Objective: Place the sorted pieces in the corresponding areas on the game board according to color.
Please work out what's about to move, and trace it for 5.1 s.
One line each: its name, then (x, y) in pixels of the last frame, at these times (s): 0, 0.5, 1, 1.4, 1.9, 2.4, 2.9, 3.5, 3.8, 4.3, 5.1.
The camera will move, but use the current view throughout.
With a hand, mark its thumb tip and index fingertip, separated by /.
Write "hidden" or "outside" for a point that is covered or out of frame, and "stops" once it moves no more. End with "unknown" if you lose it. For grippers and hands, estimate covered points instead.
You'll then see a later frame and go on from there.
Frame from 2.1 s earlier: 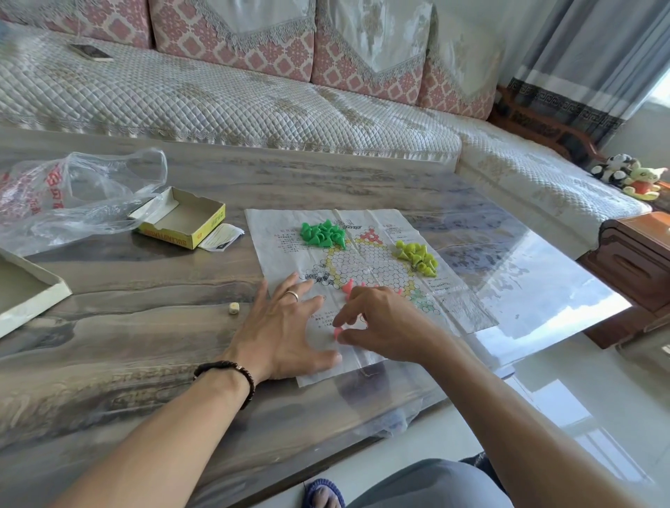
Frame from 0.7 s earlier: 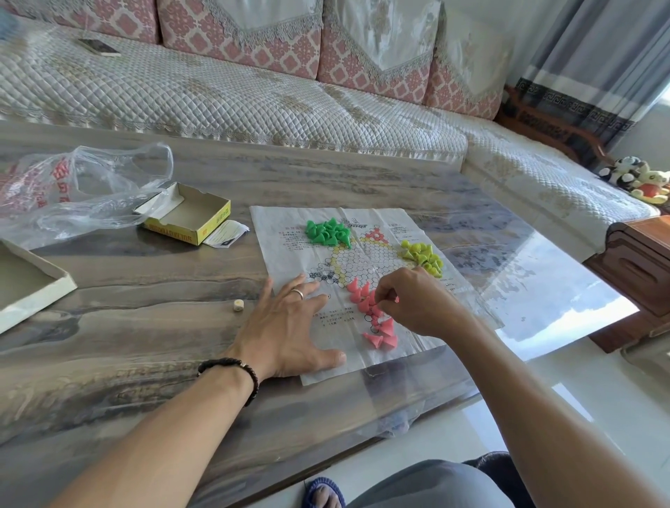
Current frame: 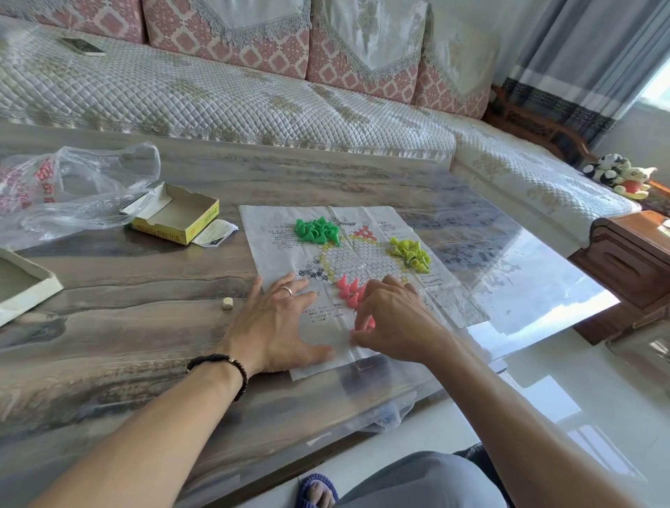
red cone game piece: (367, 324) (375, 310) (382, 297) stops
red cone game piece: hidden hidden hidden hidden (374, 324) (373, 323) (370, 301) (361, 311) stops
right hand: (347, 333)/(354, 329) (387, 280)/(381, 279) (388, 296)/(381, 297) (386, 296)/(380, 295) (371, 335)/(393, 333) (385, 341)/(376, 333) (369, 303)/(369, 302) (362, 310)/(363, 304) (394, 315)/(385, 315) (377, 327)/(383, 324) (378, 321)/(381, 323)

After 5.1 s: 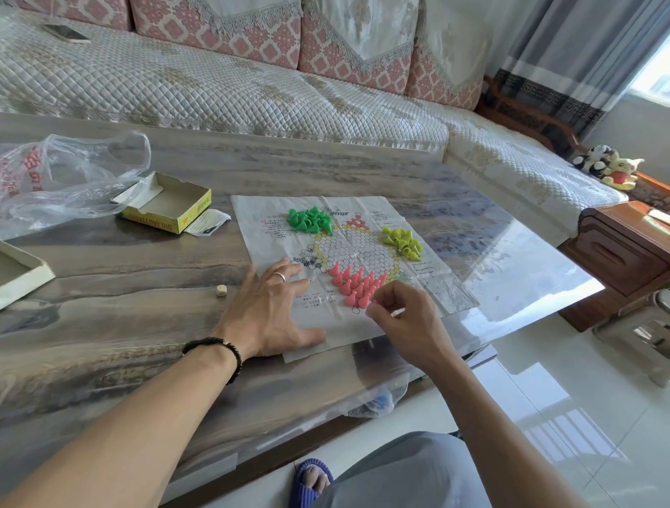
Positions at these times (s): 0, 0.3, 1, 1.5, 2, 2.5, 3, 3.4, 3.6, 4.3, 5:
green cone game piece: hidden hidden hidden hidden hidden (326, 214) (346, 201) (335, 210) stops
green cone game piece: hidden hidden hidden hidden hidden hidden hidden hidden hidden (321, 209) (333, 226)
left hand: (330, 334)/(312, 274) (330, 336)/(310, 274) (328, 336)/(310, 275) (315, 260)/(298, 238) (288, 242)/(264, 228) (290, 248)/(264, 227) stops
right hand: (370, 306)/(373, 309) (362, 311)/(364, 311) (358, 310)/(370, 306) (376, 249)/(375, 250) (333, 222)/(332, 217) (328, 230)/(328, 230) (353, 214)/(349, 214) (343, 226)/(340, 225) (338, 214)/(334, 212) (322, 211)/(322, 208) (333, 224)/(329, 220)

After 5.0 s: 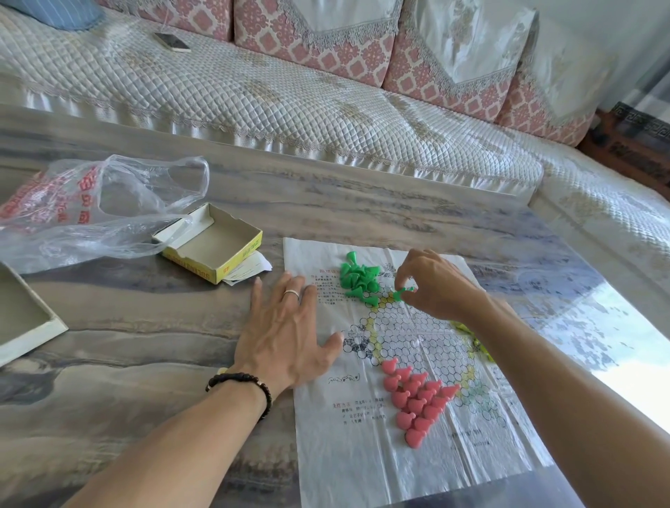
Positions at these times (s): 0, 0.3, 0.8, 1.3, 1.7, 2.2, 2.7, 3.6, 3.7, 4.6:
green cone game piece: (371, 301) (371, 301) (371, 300) (401, 284) (394, 297) (387, 305) hidden hidden hidden (390, 305)
green cone game piece: hidden hidden hidden (355, 299) (355, 299) (355, 299) (359, 295) (383, 306) stops
right hand: (397, 292)/(393, 286) (396, 296)/(393, 291) (369, 299)/(364, 288) (402, 274)/(398, 274) (401, 287)/(392, 286) (387, 297)/(382, 290) (358, 293)/(343, 283) (384, 300)/(379, 295) (383, 301)/(377, 296) (360, 277)/(363, 273)

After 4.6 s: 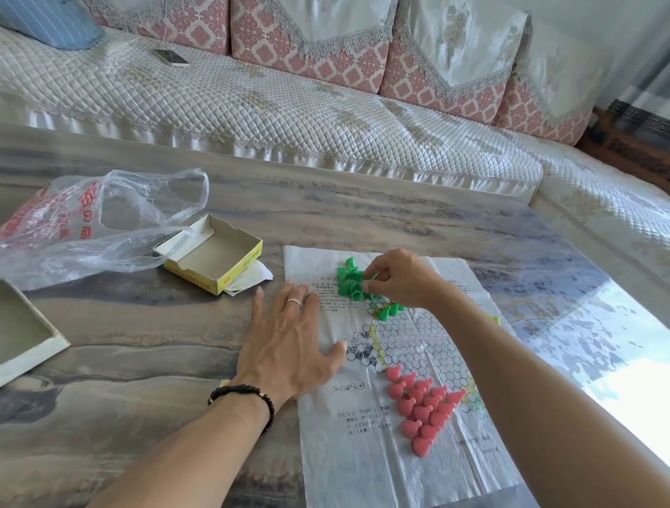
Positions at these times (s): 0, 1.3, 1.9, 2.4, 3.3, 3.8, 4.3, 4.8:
green cone game piece: (361, 285) (373, 322) stops
green cone game piece: hidden hidden (365, 278) (367, 276) (397, 293) stops
green cone game piece: hidden hidden hidden hidden (375, 277) (375, 277) (373, 269) (393, 281)
right hand: (362, 283)/(365, 280) (376, 312)/(367, 309) (376, 274)/(371, 281) (377, 278)/(364, 275) (408, 277)/(394, 283) (393, 282)/(393, 280) (384, 269)/(369, 261) (392, 268)/(388, 271)

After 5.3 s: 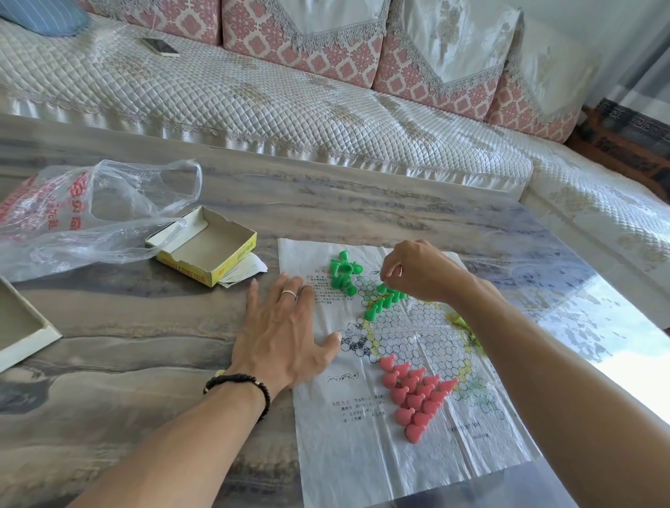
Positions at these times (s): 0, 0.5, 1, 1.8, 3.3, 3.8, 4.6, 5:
green cone game piece: (350, 290) (350, 290) (345, 287) (377, 284) (375, 297) stops
green cone game piece: hidden hidden hidden hidden (354, 262) (373, 269) (367, 300) (366, 301)
right hand: (387, 277)/(379, 278) (381, 274)/(373, 272) (348, 286)/(346, 275) (388, 269)/(377, 273) (360, 257)/(352, 257) (374, 269)/(375, 265) (376, 283)/(363, 289) (363, 272)/(350, 267)

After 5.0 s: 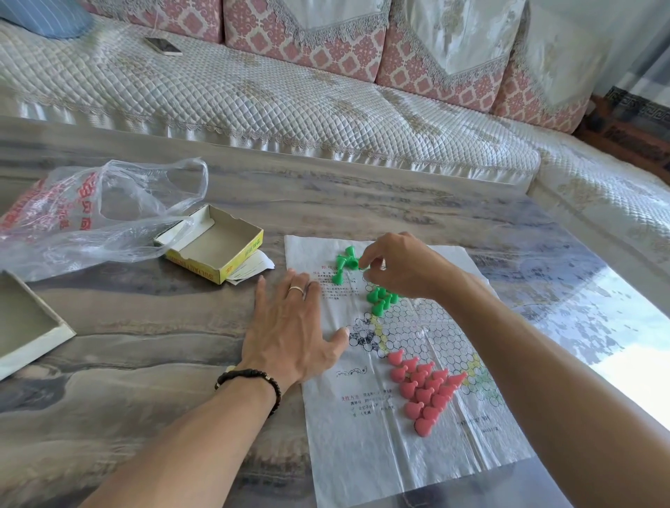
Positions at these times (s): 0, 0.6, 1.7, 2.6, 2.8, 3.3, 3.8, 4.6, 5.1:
green cone game piece: (354, 264) (364, 259) (387, 276) (387, 276) (387, 276) (387, 276) (387, 276) hidden hidden
green cone game piece: hidden hidden (363, 265) (365, 249) (370, 251) (382, 258) (379, 276) (375, 281) (375, 281)
right hand: (369, 267)/(356, 263) (373, 249)/(363, 256) (374, 248)/(372, 253) (365, 246)/(359, 247) (378, 229)/(374, 234) (382, 258)/(382, 257) (384, 266)/(380, 270) (356, 256)/(341, 255) (348, 257)/(348, 251)

